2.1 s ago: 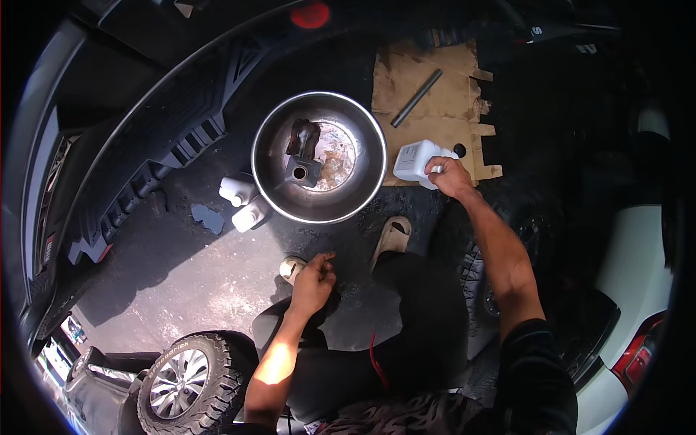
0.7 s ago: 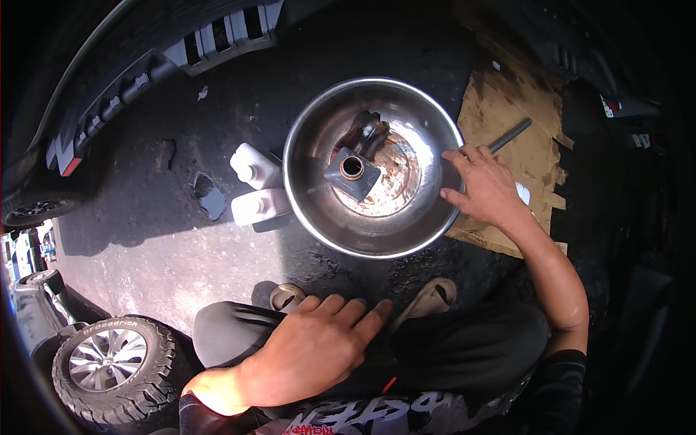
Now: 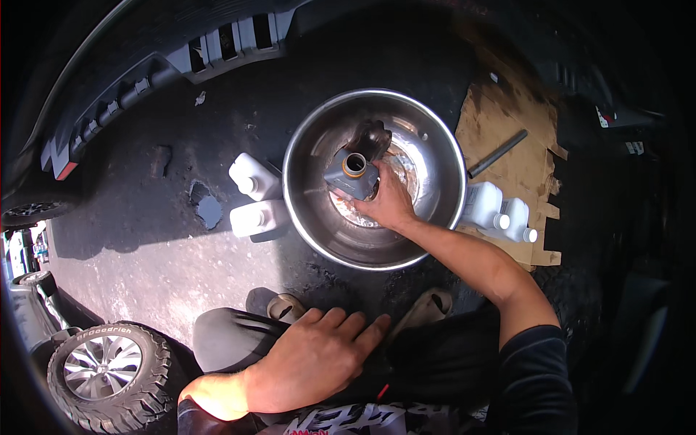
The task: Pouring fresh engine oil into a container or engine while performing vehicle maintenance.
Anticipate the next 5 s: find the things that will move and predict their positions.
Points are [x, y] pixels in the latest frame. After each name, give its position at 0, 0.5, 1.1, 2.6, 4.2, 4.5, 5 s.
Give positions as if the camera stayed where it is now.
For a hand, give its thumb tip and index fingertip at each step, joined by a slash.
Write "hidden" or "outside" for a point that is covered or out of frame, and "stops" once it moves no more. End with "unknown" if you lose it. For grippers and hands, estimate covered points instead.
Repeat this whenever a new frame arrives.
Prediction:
gray diesel oil bottle: [352, 176] [350, 214] [347, 211] [313, 206] [319, 207] stops
left hand: [352, 366]/[380, 317] [353, 373]/[385, 327] [354, 381]/[394, 335] [352, 367]/[386, 324] [358, 365]/[392, 320] stops
right hand: [355, 200]/[380, 160] [383, 186]/[353, 200] [379, 193]/[349, 213] [347, 192]/[319, 220] [348, 192]/[326, 221] stops

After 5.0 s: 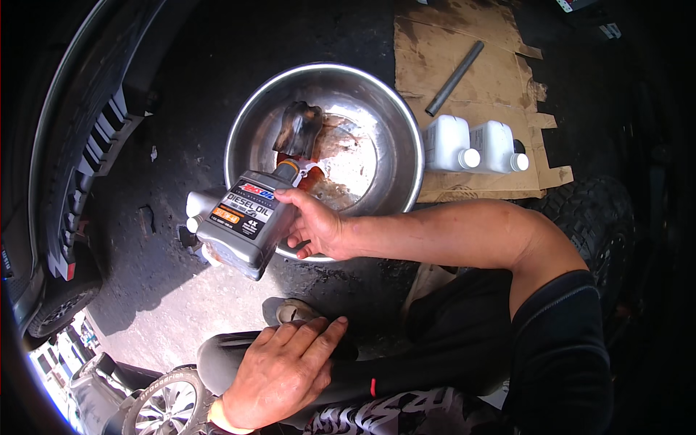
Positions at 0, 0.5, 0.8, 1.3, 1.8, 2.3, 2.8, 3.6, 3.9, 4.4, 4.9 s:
gray diesel oil bottle: [247, 221] [245, 222] [246, 223] [248, 223] [248, 222] [248, 222] [251, 222] [260, 224] [283, 211] [294, 204] [319, 177]
right hand: [277, 191]/[273, 227] [275, 193]/[274, 227] [276, 194]/[275, 228] [276, 192]/[273, 229] [277, 190]/[274, 227] [275, 190]/[273, 227] [276, 192]/[276, 227] [276, 198]/[281, 224] [300, 199]/[307, 179] [345, 215]/[322, 163] [361, 193]/[350, 144]

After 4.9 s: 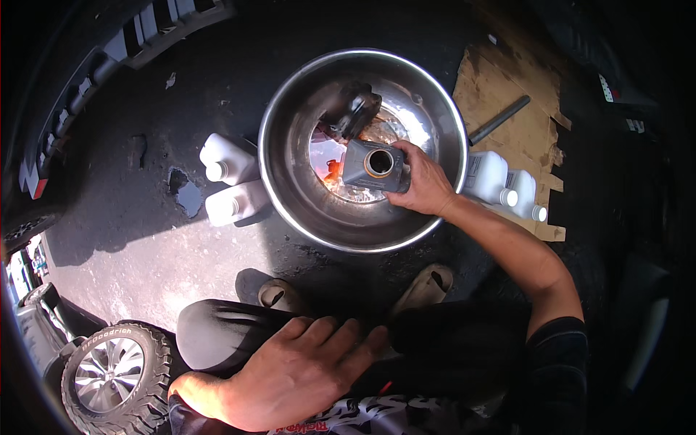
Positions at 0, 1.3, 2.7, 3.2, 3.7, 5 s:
white plastic bottle: [486, 177] [518, 188] [481, 185] [452, 319] [454, 268] [446, 361]
white bottle cap: [509, 198] [570, 174] hidden hidden hidden [562, 339]
left hand: [342, 378]/[380, 332] [408, 352]/[451, 289] [445, 233]/[449, 167] [421, 317]/[463, 253] [444, 290]/[460, 216] [387, 356]/[451, 297]
right hand: [389, 193]/[395, 142] [561, 159]/[564, 175] [556, 140]/[519, 173] [563, 220]/[544, 223] [556, 158]/[532, 181] [531, 340]/[554, 318]

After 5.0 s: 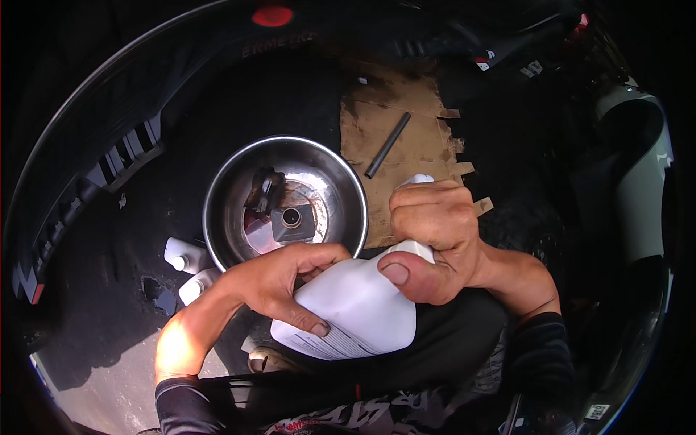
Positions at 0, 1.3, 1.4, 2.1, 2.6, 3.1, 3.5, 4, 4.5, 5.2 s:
white plastic bottle: [348, 308] [393, 319] [392, 343] [402, 250] [438, 263] [429, 323] [415, 198] [420, 345] [391, 220] [386, 224]
white bottle cap: [412, 251] [441, 274] [448, 314] hidden hidden hidden hidden hidden [437, 169] [427, 189]
left hand: [329, 335]/[356, 279] [388, 344]/[420, 284] [382, 366]/[421, 316] [404, 275]/[400, 219] [410, 299]/[427, 241] [390, 333]/[439, 297] [394, 254]/[384, 208] [375, 341]/[431, 308] [373, 254]/[371, 207] [370, 254]/[365, 210]
right hand: [378, 261]/[415, 247] [407, 283]/[441, 262] [410, 315]/[437, 286] [416, 201]/[429, 217] [494, 186]/[513, 212] [492, 325]/[521, 272] [457, 127]/[452, 122] [523, 302]/[522, 260] [432, 171]/[422, 164] [418, 182]/[419, 172]

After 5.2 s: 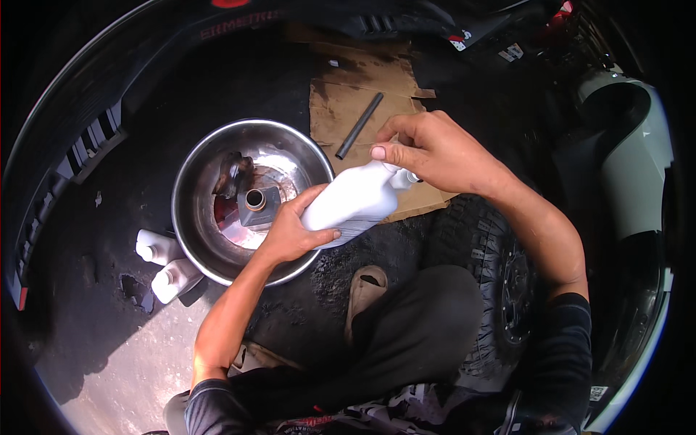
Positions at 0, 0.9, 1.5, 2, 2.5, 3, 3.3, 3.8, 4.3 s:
white plastic bottle: [352, 202] [331, 208] [355, 223] [312, 203] [119, 244] [71, 329] [54, 366] hidden [102, 388]
white plastic bottle: [403, 178] [403, 178] [403, 178] [403, 178] [389, 172] [393, 176] [382, 202] [89, 308] [109, 240]
white bottle cap: [389, 159] [371, 154] [409, 147] [359, 223] hidden hidden hidden hidden hidden
left hand: [336, 235]/[330, 189] [322, 236]/[318, 194] [340, 252]/[338, 209] [301, 245]/[291, 198] [159, 320]/[135, 272] [122, 421]/[100, 376] outside/[84, 408] unknown
right hand: [376, 151]/[380, 142] [376, 169]/[360, 152] [408, 148]/[394, 140] [359, 211]/[353, 215] [396, 166]/[410, 167] [413, 157]/[421, 164] [408, 167]/[421, 170] [59, 254]/[77, 233] [102, 234]/[108, 218]

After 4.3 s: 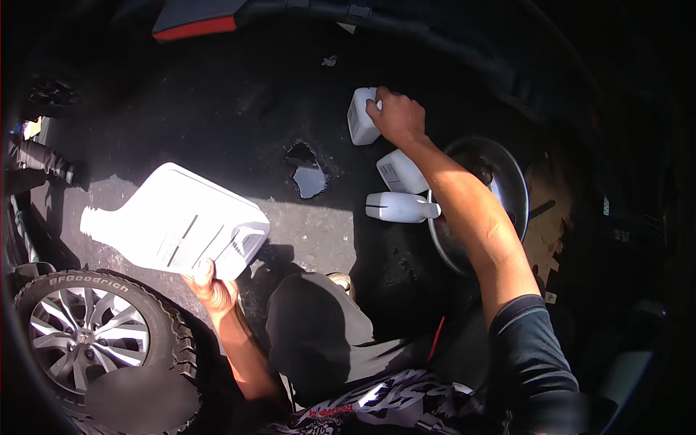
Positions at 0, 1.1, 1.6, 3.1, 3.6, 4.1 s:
white plastic bottle: [185, 223] [366, 98] [347, 127] [298, 154] [318, 126] [362, 178]
round steel basin: [481, 204] [450, 209] [454, 178] [454, 166] stops
dark metal pipe: [541, 210] [541, 210] [541, 210] [464, 264] [459, 270] [416, 266]
left hand: [202, 265]/[181, 231] [353, 176]/[361, 90] [334, 64]/[370, 51] [294, 141]/[327, 130] [273, 133]/[313, 117] [316, 168]/[358, 149]
right hand: [366, 104]/[377, 99] [476, 271]/[461, 281] [460, 241]/[453, 247] [420, 273]/[411, 283] [427, 289]/[420, 294] [361, 264]/[355, 271]

